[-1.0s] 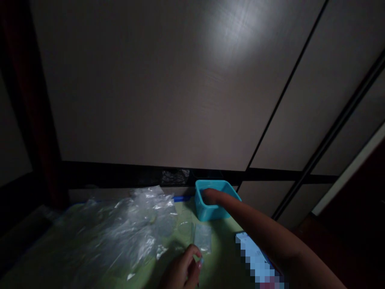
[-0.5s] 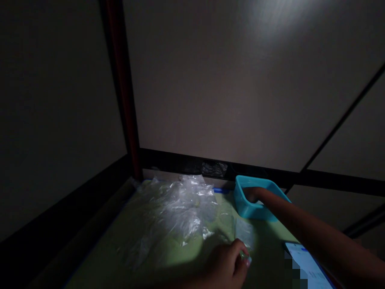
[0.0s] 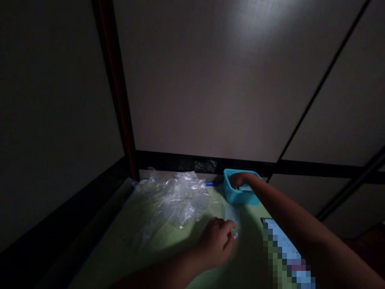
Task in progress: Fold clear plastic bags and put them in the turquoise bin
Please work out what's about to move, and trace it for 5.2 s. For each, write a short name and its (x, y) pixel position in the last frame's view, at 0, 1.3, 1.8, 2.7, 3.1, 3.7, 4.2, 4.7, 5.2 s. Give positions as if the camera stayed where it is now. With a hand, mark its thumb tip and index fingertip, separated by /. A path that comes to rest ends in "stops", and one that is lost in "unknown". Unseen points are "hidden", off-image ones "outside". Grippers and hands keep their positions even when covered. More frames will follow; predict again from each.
clear plastic bag: hidden (204, 237) (206, 267) (211, 247) (206, 260) (207, 244) (203, 275) (198, 286) (203, 284)
left hand: (232, 236)/(236, 229) (195, 206)/(198, 215) (199, 236)/(193, 249) (190, 225)/(190, 227) (186, 222)/(187, 223) (205, 280)/(199, 288) outside (196, 252)/(195, 243) (196, 248)/(186, 264)
right hand: (233, 186)/(232, 186) (225, 236)/(220, 240) (235, 215)/(223, 224) (234, 226)/(223, 224) (232, 227)/(222, 230) (236, 215)/(232, 220) (217, 285)/(207, 241) outside/(221, 232) outside/(213, 237)

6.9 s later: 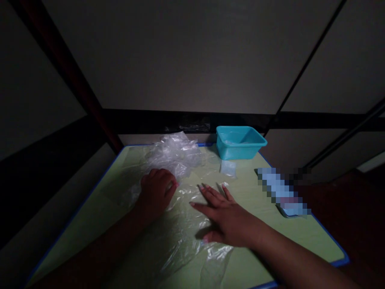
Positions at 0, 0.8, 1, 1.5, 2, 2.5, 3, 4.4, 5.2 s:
clear plastic bag: (186, 226) (194, 226) (195, 227) (195, 227) (199, 223) (204, 218) (208, 213) (204, 212) (205, 209)
left hand: (175, 186)/(175, 187) (186, 212)/(192, 197) (184, 213)/(189, 188) (188, 208)/(196, 194) (199, 239)/(203, 212) (199, 218)/(194, 226) (203, 244)/(214, 232) (200, 244)/(206, 202) (202, 227)/(214, 220)
right hand: (202, 245)/(192, 206) (201, 227)/(195, 194) (209, 221)/(202, 188) outside (229, 281)/(202, 260) (226, 230)/(213, 218) (226, 214)/(228, 217) outside/(207, 228) (244, 249)/(227, 227)

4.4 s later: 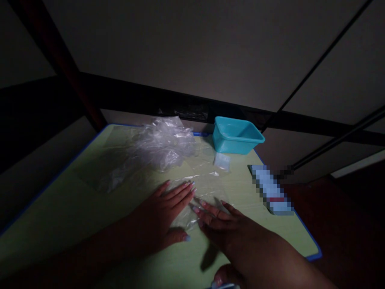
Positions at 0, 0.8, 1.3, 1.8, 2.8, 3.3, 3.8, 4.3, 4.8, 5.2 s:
clear plastic bag: (192, 204) (194, 202) (195, 206) (191, 202) (196, 199) (197, 197) (198, 197) (198, 195) (197, 199) (191, 202)
left hand: (184, 236)/(195, 194) (190, 220)/(202, 213) (186, 202)/(186, 204) (176, 195)/(179, 188) (184, 234)/(201, 211) (182, 233)/(202, 208) (183, 237)/(201, 209) (183, 233)/(202, 211) (181, 215)/(179, 214) (172, 224)/(165, 218)
right hand: (218, 288)/(194, 221) (232, 246)/(216, 222) (224, 197)/(218, 195) (222, 193)/(221, 194) (223, 183)/(226, 191) (228, 181)/(228, 185) (231, 185)/(225, 176) (206, 230)/(210, 193) (202, 210)/(199, 178) unknown

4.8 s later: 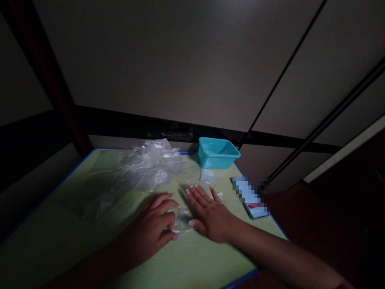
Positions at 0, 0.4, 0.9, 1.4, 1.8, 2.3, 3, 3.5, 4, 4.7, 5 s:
left hand: (172, 233)/(170, 232) (163, 245)/(156, 240) (158, 246)/(152, 235) (153, 232)/(149, 237) (156, 241)/(151, 238) (150, 233)/(143, 237) (164, 217)/(154, 212) (164, 210)/(156, 213) (163, 201)/(156, 202) (181, 263)/(187, 218) (175, 264)/(184, 221)

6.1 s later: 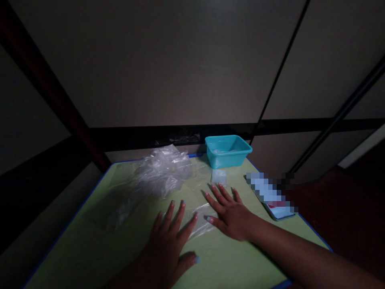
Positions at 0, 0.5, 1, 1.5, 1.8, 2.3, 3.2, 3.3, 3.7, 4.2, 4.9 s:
clear plastic bag: (200, 220) (211, 214) (214, 211) (218, 209) (216, 206) (215, 208) (219, 207) (218, 207) (215, 207) (199, 214) (195, 220)
left hand: (191, 256)/(198, 218) (194, 243)/(205, 218) (211, 241)/(210, 230) (209, 267)/(219, 224) (212, 266)/(220, 224) (211, 256)/(209, 229) (214, 256)/(219, 223) (213, 255)/(219, 222) (213, 252)/(220, 222) (191, 220)/(204, 213) (189, 219)/(187, 200)
right hand: (208, 221)/(205, 193) (228, 191)/(227, 185) (228, 205)/(230, 199) (229, 196)/(232, 197) (223, 193)/(229, 194) (224, 190)/(229, 190) (230, 185)/(230, 185) (229, 185)/(230, 185) (225, 186)/(223, 194) (214, 240)/(203, 193) (210, 224)/(203, 193)

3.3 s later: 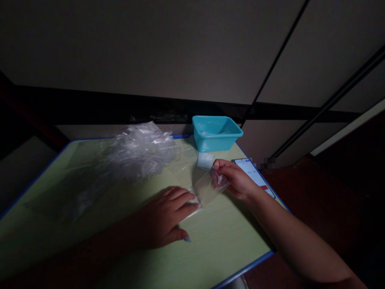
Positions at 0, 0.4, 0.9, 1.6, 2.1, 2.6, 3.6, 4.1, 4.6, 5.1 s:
clear plastic bag: (201, 193) (197, 194) (179, 203) (174, 208) (169, 211) (169, 211) (167, 209) (162, 210) stops
left hand: (192, 243)/(201, 208) (193, 239)/(202, 208) (166, 212)/(185, 200) (167, 208)/(166, 187) (156, 216)/(159, 195) (158, 213)/(160, 189) (167, 231)/(167, 189) (153, 234)/(156, 185) stops
right hand: (214, 171)/(215, 171) (210, 172)/(207, 181) (193, 228)/(185, 179) (191, 210)/(186, 179) (192, 210)/(182, 182) (193, 209)/(180, 185) (201, 210)/(168, 208) (193, 211)/(165, 212) (185, 222)/(168, 222) (188, 243)/(167, 229)

